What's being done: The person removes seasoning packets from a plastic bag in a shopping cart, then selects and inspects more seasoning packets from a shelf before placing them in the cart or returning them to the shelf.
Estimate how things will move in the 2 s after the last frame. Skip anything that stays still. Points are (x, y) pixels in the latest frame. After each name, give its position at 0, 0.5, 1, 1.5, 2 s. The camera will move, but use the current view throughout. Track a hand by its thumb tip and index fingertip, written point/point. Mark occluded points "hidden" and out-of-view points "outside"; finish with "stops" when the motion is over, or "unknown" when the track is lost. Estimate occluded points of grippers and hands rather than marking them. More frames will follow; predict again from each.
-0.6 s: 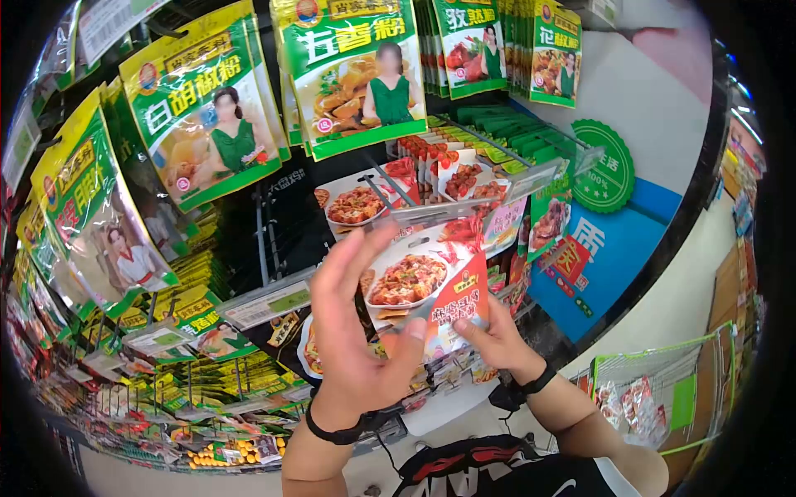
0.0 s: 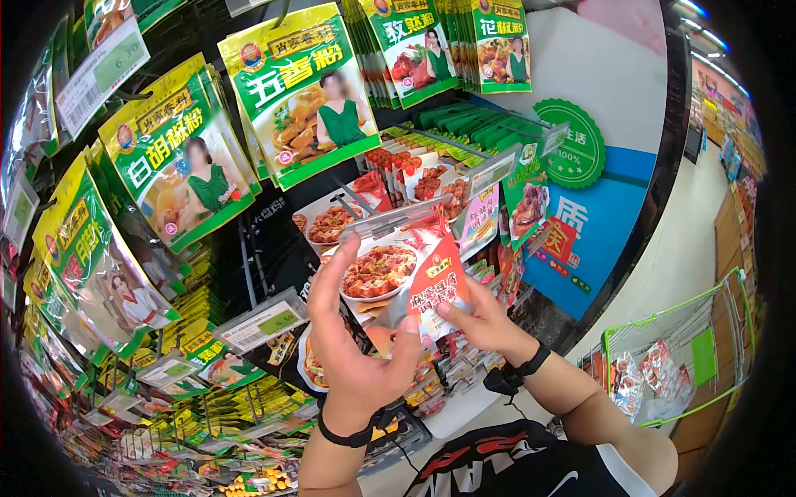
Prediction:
red and white seasoning packet: (400, 280) (396, 280) (384, 258) (374, 217) hidden
left hand: (408, 313)/(341, 254) (432, 321)/(411, 282) (411, 283)/(392, 247) (403, 257)/(394, 210) (390, 240)/(371, 208)
right hand: (440, 306)/(433, 276) (428, 295)/(423, 267) (429, 324)/(426, 284) (495, 391)/(483, 382) (551, 395)/(542, 391)

